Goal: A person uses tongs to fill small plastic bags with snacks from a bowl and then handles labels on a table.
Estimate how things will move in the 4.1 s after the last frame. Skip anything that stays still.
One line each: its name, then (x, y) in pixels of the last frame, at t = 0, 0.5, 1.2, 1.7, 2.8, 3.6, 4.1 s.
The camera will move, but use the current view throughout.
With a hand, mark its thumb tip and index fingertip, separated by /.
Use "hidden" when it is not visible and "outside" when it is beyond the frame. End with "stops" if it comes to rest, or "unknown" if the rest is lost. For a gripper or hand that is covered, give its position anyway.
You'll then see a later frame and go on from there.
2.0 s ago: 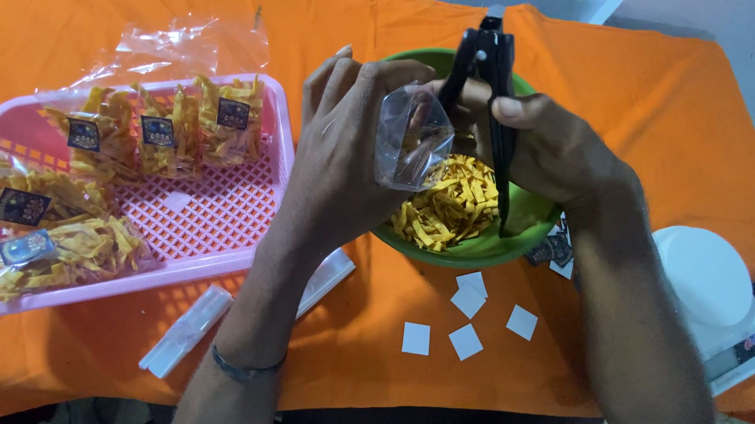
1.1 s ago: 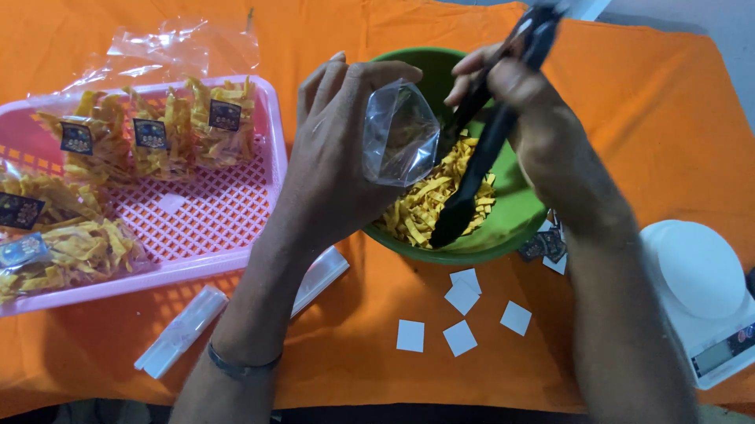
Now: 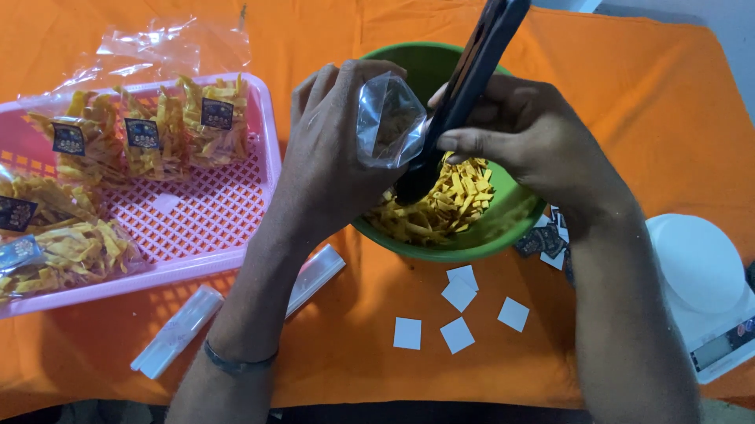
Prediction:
black kitchen tongs: (466, 92) (512, 65) (592, 44) (510, 29) (480, 33) (521, 38) (543, 61)
small clear plastic bag: (390, 122) (378, 108) (394, 115) (391, 114) (385, 120) (405, 167) (405, 173)
left hand: (407, 143)/(399, 82) (409, 130)/(374, 88) (412, 133)/(383, 85) (413, 138)/(385, 81) (422, 134)/(388, 88) (412, 129)/(425, 113) (404, 125)/(400, 150)
right hand: (439, 144)/(430, 107) (514, 65)/(510, 42) (680, 28)/(657, 11) outside (463, 53)/(443, 74) (527, 11)/outside (544, 54)/(572, 12)

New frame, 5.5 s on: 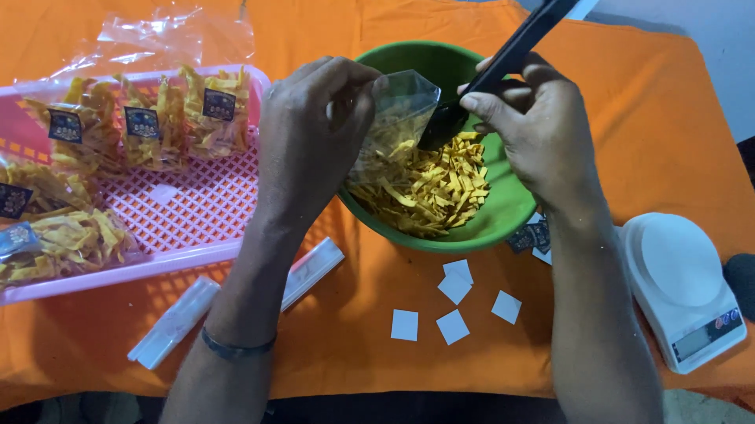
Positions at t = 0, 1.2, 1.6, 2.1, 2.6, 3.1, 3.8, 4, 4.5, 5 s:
black kitchen tongs: (495, 71) (557, 70) (546, 68) (539, 69) (535, 68) (561, 55) (465, 90) (486, 84) (580, 39) (547, 55)
small clear plastic bag: (395, 127) (390, 132) (402, 124) (402, 126) (407, 130) (404, 121) (405, 122) (406, 124) (411, 123) (411, 127)
left hand: (373, 87)/(376, 91) (372, 87)/(364, 94) (391, 100)/(390, 102) (397, 104)/(399, 106) (408, 113)/(405, 115) (378, 109)/(376, 101) (376, 96)/(372, 100) (376, 96)/(374, 98) (386, 96)/(382, 94) (385, 101)/(383, 95)
right hand: (465, 95)/(475, 74) (551, 85)/(585, 43) (551, 66)/(563, 32) (533, 64)/(556, 30) (519, 67)/(557, 37) (587, 57)/(629, 28) (442, 122)/(445, 99) (468, 96)/(479, 79) (647, 33)/(649, 23) (558, 59)/(579, 33)

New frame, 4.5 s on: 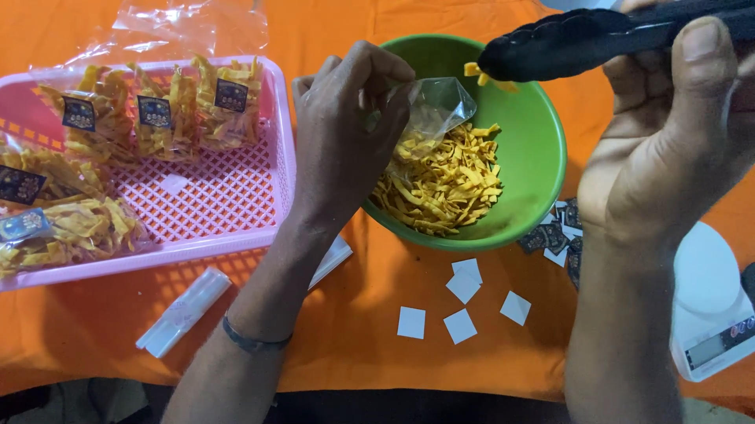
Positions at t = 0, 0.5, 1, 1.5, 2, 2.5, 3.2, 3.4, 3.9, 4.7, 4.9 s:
black kitchen tongs: (616, 35) (582, 52) (583, 51) (493, 88) (562, 64) (635, 47) (598, 156) (595, 163) (584, 124) (503, 80) (517, 77)
small clear plastic bag: (432, 120) (431, 124) (427, 116) (424, 120) (421, 97) (431, 113) (428, 121) (429, 122) (430, 125) (423, 120) (424, 121)
left hand: (406, 92)/(403, 90) (406, 97)/(405, 91) (391, 90)/(393, 87) (400, 86)/(396, 89) (395, 87)/(392, 85) (398, 82)/(397, 85) (411, 90)/(409, 90) (413, 90)/(410, 92) (416, 92)/(415, 92) (399, 85)/(401, 89) (399, 88)/(401, 89)
right hand: (692, 30)/(693, 20) (595, 56)/(618, 29) (576, 53)/(619, 57) (468, 113)/(481, 97) (563, 54)/(587, 38) (698, 80)/(705, 146) (506, 154)/(570, 73) (502, 155)/(531, 89) (486, 139)/(533, 72) (474, 113)/(499, 87) (489, 96)/(511, 84)

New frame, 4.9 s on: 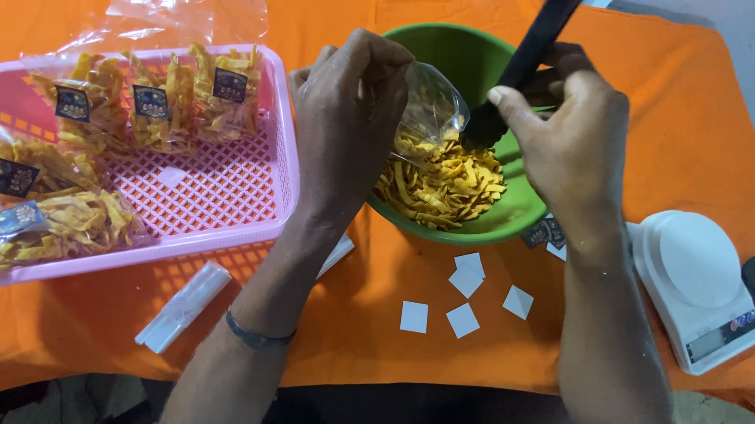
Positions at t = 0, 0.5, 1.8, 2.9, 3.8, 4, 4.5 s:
black kitchen tongs: (521, 68) (595, 47) (592, 58) (517, 79) (608, 42) (584, 52) (595, 42)
left hand: (401, 79)/(404, 79) (403, 79)/(403, 78) (423, 82)/(427, 82) (404, 71)/(406, 78) (407, 73)/(411, 78) (410, 71)/(413, 78) (406, 71)/(406, 75)
right hand: (493, 88)/(515, 76) (615, 35)/(644, 21) (648, 35)/(652, 18) (486, 104)/(517, 84) (699, 35)/(660, 20) (624, 47)/(658, 24) (617, 41)/(642, 33)

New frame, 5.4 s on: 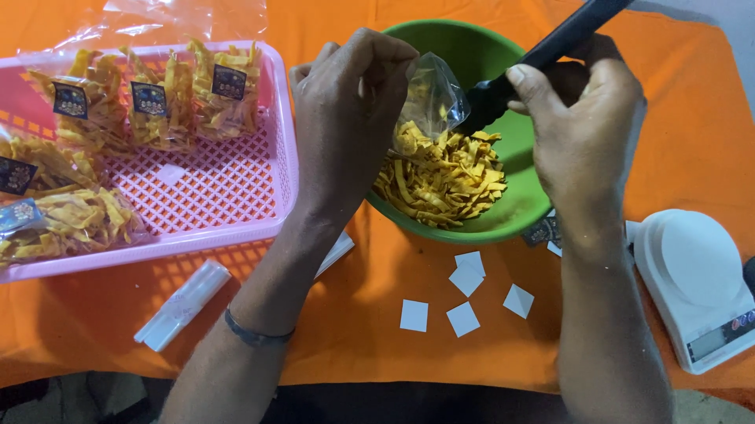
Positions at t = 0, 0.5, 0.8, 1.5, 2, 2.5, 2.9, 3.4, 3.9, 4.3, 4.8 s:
black kitchen tongs: (537, 61) (607, 34) (588, 57) (601, 43) (531, 70) (600, 42) (614, 26) (583, 59) (574, 61) (590, 43) (534, 65)
left hand: (409, 68)/(409, 77) (406, 67)/(406, 71) (410, 71)/(415, 79) (413, 67)/(415, 79) (417, 69)/(415, 80) (413, 70)/(413, 79) (410, 70)/(408, 76) (395, 57)/(394, 65) (399, 59)/(402, 67) stops
right hand: (519, 64)/(540, 61) (682, 21)/(660, 6) (642, 35)/(644, 17) (615, 32)/(657, 23) (500, 87)/(524, 75) (609, 33)/(639, 23) (709, 48)/(695, 40) (584, 72)/(638, 33) (565, 75)/(618, 59) (548, 53)/(601, 37) (491, 95)/(517, 76)

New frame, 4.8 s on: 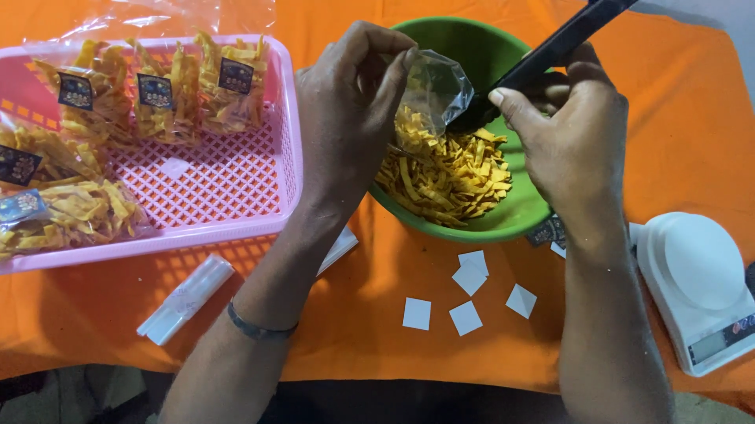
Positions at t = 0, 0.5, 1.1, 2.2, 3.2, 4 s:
black kitchen tongs: (540, 62) (592, 48) (589, 50) (585, 65) (603, 48) (549, 65)
right hand: (496, 92)/(523, 74) (567, 52)/(591, 37) (604, 62)/(640, 51) (629, 44)/(621, 34) (668, 37)/(668, 41) (523, 80)/(546, 76)

